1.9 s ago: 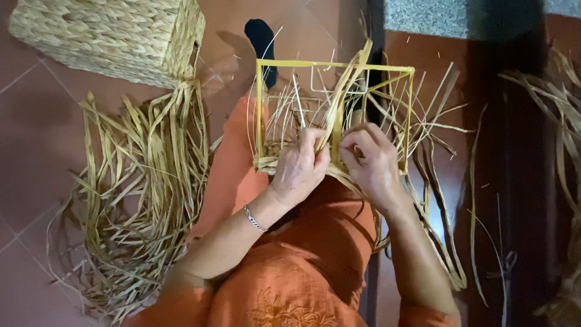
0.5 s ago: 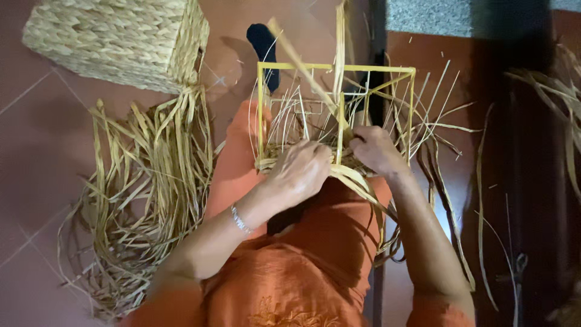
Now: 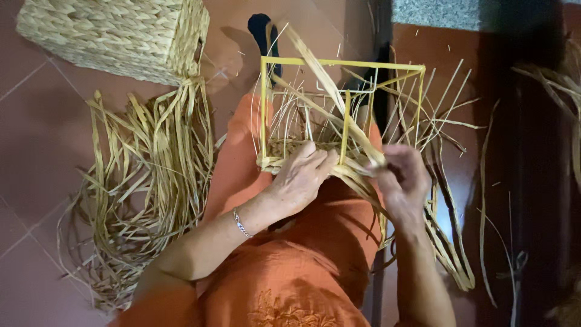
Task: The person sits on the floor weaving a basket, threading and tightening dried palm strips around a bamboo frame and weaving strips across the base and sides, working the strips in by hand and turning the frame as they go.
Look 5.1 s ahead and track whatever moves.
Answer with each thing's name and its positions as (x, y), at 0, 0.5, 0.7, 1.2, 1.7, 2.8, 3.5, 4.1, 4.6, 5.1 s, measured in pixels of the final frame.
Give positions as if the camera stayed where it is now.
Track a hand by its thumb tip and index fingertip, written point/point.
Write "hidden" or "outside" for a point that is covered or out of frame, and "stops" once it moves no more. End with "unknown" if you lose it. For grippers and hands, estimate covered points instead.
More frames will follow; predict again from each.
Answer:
partly woven basket with yellow frame: (338, 120) (338, 122) (338, 120) (348, 118) (335, 121) (319, 154) (323, 154) (330, 159) stops
bunch of dried palm weaving strips: (354, 129) (354, 151) (376, 162) (393, 155) (405, 181) (419, 281) (380, 251) (371, 238) (360, 238) (351, 238)
left hand: (318, 173)/(334, 152) (320, 179)/(332, 169) (320, 175)/(336, 161) (271, 144)/(260, 136) (265, 137)/(264, 146) (248, 165)/(233, 147) (311, 192)/(312, 192) (357, 208)/(359, 206) (340, 207)/(343, 208) (337, 205)/(342, 203)
right hand: (380, 168)/(384, 148) (369, 180)/(369, 177) (410, 185)/(400, 192) (440, 178)/(419, 183) (433, 194)/(416, 193) outside/(471, 313) (421, 319)/(434, 313) (355, 220)/(360, 212) (350, 215)/(351, 213) (353, 214)/(366, 209)

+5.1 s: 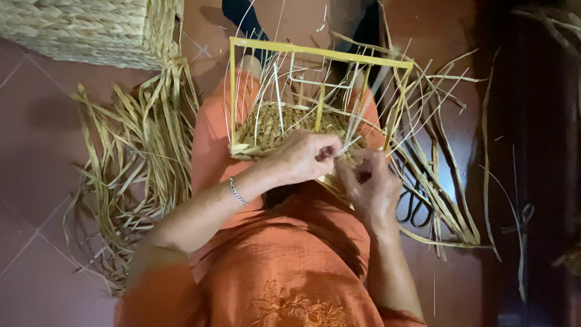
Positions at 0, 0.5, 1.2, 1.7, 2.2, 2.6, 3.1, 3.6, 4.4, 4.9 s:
bunch of dried palm weaving strips: (345, 191) (354, 191) (348, 189) (346, 191) (363, 199) (375, 179) (373, 162) (345, 164) (339, 174) (341, 176)
left hand: (328, 159)/(333, 156) (334, 162)/(340, 158) (312, 165)/(340, 158) (310, 159)/(339, 154) (307, 177)/(339, 154) (321, 183)/(327, 175) (331, 171)/(327, 164) (318, 171)/(319, 165) (328, 147)/(337, 136) (327, 148)/(337, 118)
right hand: (344, 166)/(357, 159) (345, 186)/(327, 188) (339, 189)/(326, 188) (330, 198)/(325, 196) (338, 196)/(344, 180) (354, 177)/(370, 167) (360, 163)/(358, 174) (338, 171)/(350, 158) (343, 176)/(351, 177) (354, 155)/(356, 155)

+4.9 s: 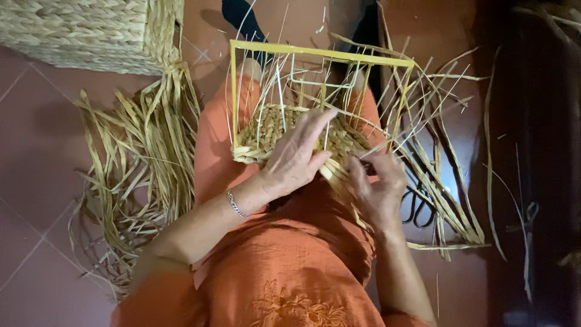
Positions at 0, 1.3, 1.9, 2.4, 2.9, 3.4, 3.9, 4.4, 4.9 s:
bunch of dried palm weaving strips: (340, 178) (366, 175) (372, 165) (372, 164) (361, 186) (359, 187) (358, 183) (362, 192) (369, 187)
left hand: (325, 150)/(335, 120) (329, 173)/(349, 156) (350, 178)/(340, 169) (348, 164)/(350, 159) (349, 165)/(336, 160) (350, 150)/(340, 150) (345, 150)/(344, 102) (346, 166)/(354, 160) (359, 161)/(354, 162)
right hand: (352, 157)/(354, 156) (388, 178)/(392, 166) (388, 165)/(401, 164) (391, 161)/(394, 164) (357, 160)/(376, 159) (366, 179)/(367, 178) (361, 158)/(366, 154) (372, 160)/(379, 159) (357, 201)/(371, 190)

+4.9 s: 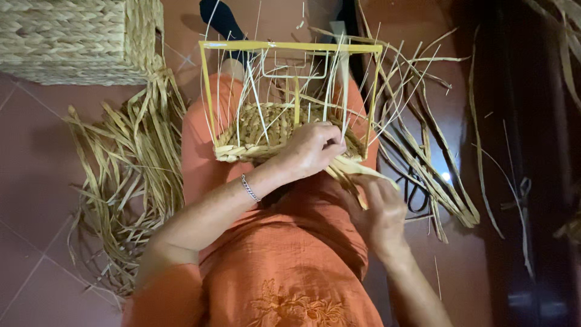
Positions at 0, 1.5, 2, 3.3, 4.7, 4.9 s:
partly woven basket with yellow frame: (291, 104) (292, 103) (294, 101) (275, 97) (292, 83) (292, 79)
bunch of dried palm weaving strips: (356, 173) (371, 167) (366, 175) (396, 174) (405, 127) (406, 117)
left hand: (343, 147)/(338, 148) (349, 156)/(345, 151) (350, 162)/(344, 159) (326, 129)/(322, 126) (375, 137)/(373, 127) (372, 127)/(371, 123)
right hand: (345, 188)/(357, 175) (376, 152)/(381, 145) (363, 148)/(380, 145) (447, 216)/(464, 202) (417, 124)/(428, 123) (428, 109)/(442, 103)

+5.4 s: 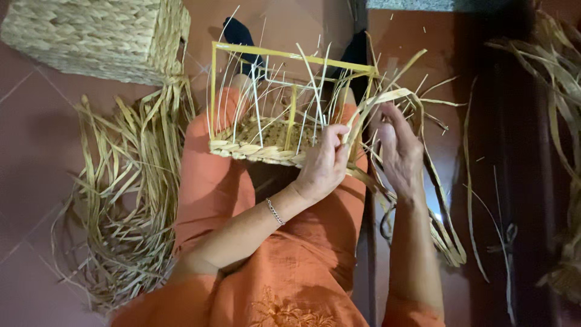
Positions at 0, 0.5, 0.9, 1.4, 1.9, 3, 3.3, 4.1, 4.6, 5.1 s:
partly woven basket with yellow frame: (289, 109) (288, 109) (292, 107) (291, 108) (290, 107) (272, 113) (272, 107) (278, 112) (278, 108) (278, 107)
bunch of dried palm weaving strips: (381, 98) (397, 107) (381, 136) (381, 130) (390, 146) (241, 147) (255, 152) (265, 151) (297, 224) (289, 205)
left hand: (346, 145)/(344, 129) (350, 145)/(351, 144) (336, 168)/(343, 153) (322, 173)/(344, 155) (310, 179)/(319, 170) (310, 172)/(326, 155) (298, 152)/(314, 155) (292, 154)/(296, 174) (315, 210)/(318, 202) (325, 155)/(327, 129)
right hand: (383, 129)/(381, 115) (364, 129)/(357, 112) (394, 142)/(389, 140) (398, 154)/(386, 162) (431, 157)/(421, 156) (216, 170)/(232, 130) (308, 193)/(309, 187) (362, 164)/(357, 165) (350, 149)/(357, 140) (354, 146)/(343, 150)

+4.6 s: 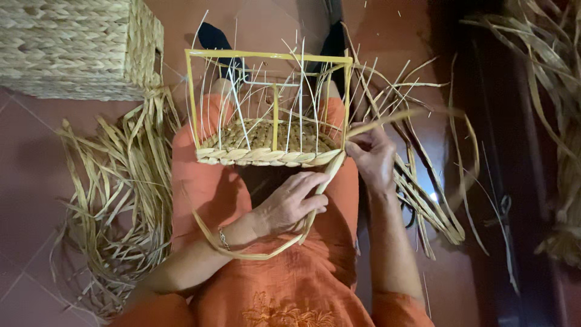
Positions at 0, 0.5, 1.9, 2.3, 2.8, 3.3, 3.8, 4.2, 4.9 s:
bunch of dried palm weaving strips: (304, 223) (293, 204) (280, 187) (273, 187) (279, 107) (272, 126) (280, 146) (268, 122) (277, 159)
left hand: (320, 206)/(323, 198) (323, 152)/(322, 126) (274, 159)/(276, 156) (248, 154)/(251, 149) (240, 176)/(247, 165) (312, 139)/(311, 143) (315, 142)/(317, 142) (317, 165)/(320, 154) (281, 156)/(277, 156)
right hand: (347, 142)/(352, 132) (351, 139)/(340, 144) (344, 142)/(348, 134) (331, 167)/(326, 150) (333, 147)/(333, 139) (336, 152)/(332, 145) (334, 149)/(333, 137) (329, 151)/(325, 143) (324, 142)/(331, 145)

